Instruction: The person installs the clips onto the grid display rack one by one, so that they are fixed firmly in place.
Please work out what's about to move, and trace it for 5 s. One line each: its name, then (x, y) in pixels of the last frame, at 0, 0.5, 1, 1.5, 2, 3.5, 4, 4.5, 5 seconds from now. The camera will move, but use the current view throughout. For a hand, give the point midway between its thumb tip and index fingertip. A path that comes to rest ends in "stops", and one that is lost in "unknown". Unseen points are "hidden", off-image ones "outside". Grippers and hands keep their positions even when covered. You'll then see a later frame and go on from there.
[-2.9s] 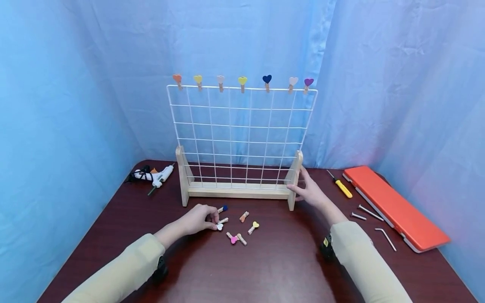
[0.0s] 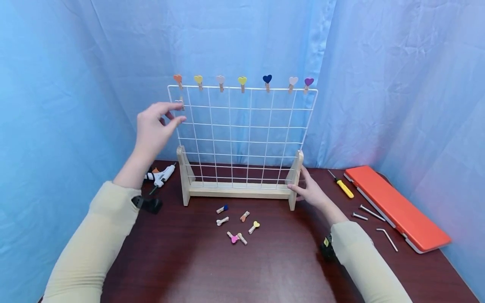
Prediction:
white heart clip: (222, 221) (222, 221) (222, 220) (222, 219) (218, 193) (198, 101) (200, 103) (200, 104) (202, 109)
left hand: (191, 114) (222, 196) (227, 221) (225, 219) (220, 191) (201, 97) (207, 100) (204, 99) (203, 115)

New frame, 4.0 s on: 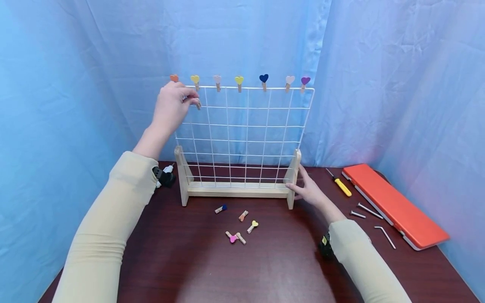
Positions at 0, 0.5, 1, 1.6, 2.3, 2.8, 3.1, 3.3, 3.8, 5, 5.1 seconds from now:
white heart clip: (197, 104) (197, 104) (199, 109) (199, 109) (199, 108) (196, 105) (194, 103) (196, 104) (195, 103) (255, 274) (255, 274)
left hand: (204, 100) (201, 99) (200, 115) (208, 110) (204, 107) (202, 100) (201, 98) (202, 98) (200, 96) (261, 249) (262, 264)

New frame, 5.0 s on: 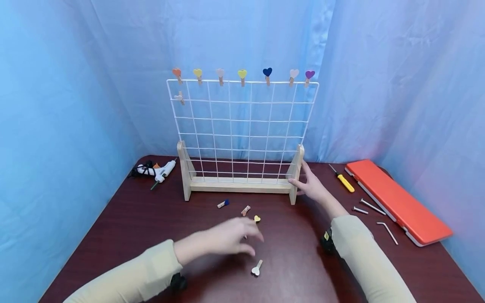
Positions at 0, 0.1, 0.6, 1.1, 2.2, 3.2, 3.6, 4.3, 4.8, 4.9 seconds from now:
white heart clip: (257, 268) (257, 268) (258, 262) (232, 179) (200, 98) stops
left hand: (263, 244) (264, 259) (262, 260) (238, 178) (205, 94) (201, 91) (215, 148) (229, 200) (230, 197) (230, 194)

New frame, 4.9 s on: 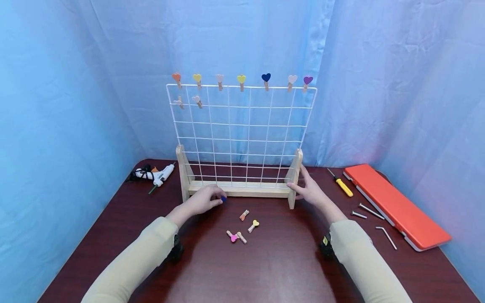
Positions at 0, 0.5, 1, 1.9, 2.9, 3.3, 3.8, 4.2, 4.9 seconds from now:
navy heart clip: (223, 199) (219, 172) (213, 119) (219, 103) stops
left hand: (228, 198) (226, 168) (221, 115) (227, 98) (223, 97) (230, 127) (240, 196) (239, 232) (238, 227)

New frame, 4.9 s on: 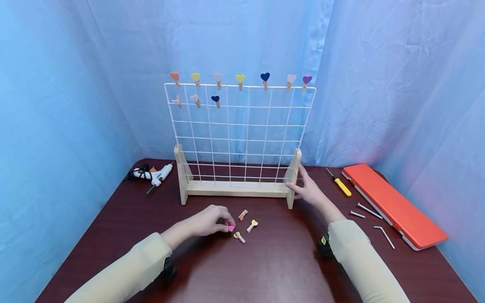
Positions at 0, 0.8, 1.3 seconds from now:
hot pink heart clip: (230, 227) (231, 170) (234, 116)
left hand: (236, 227) (239, 171) (239, 117)

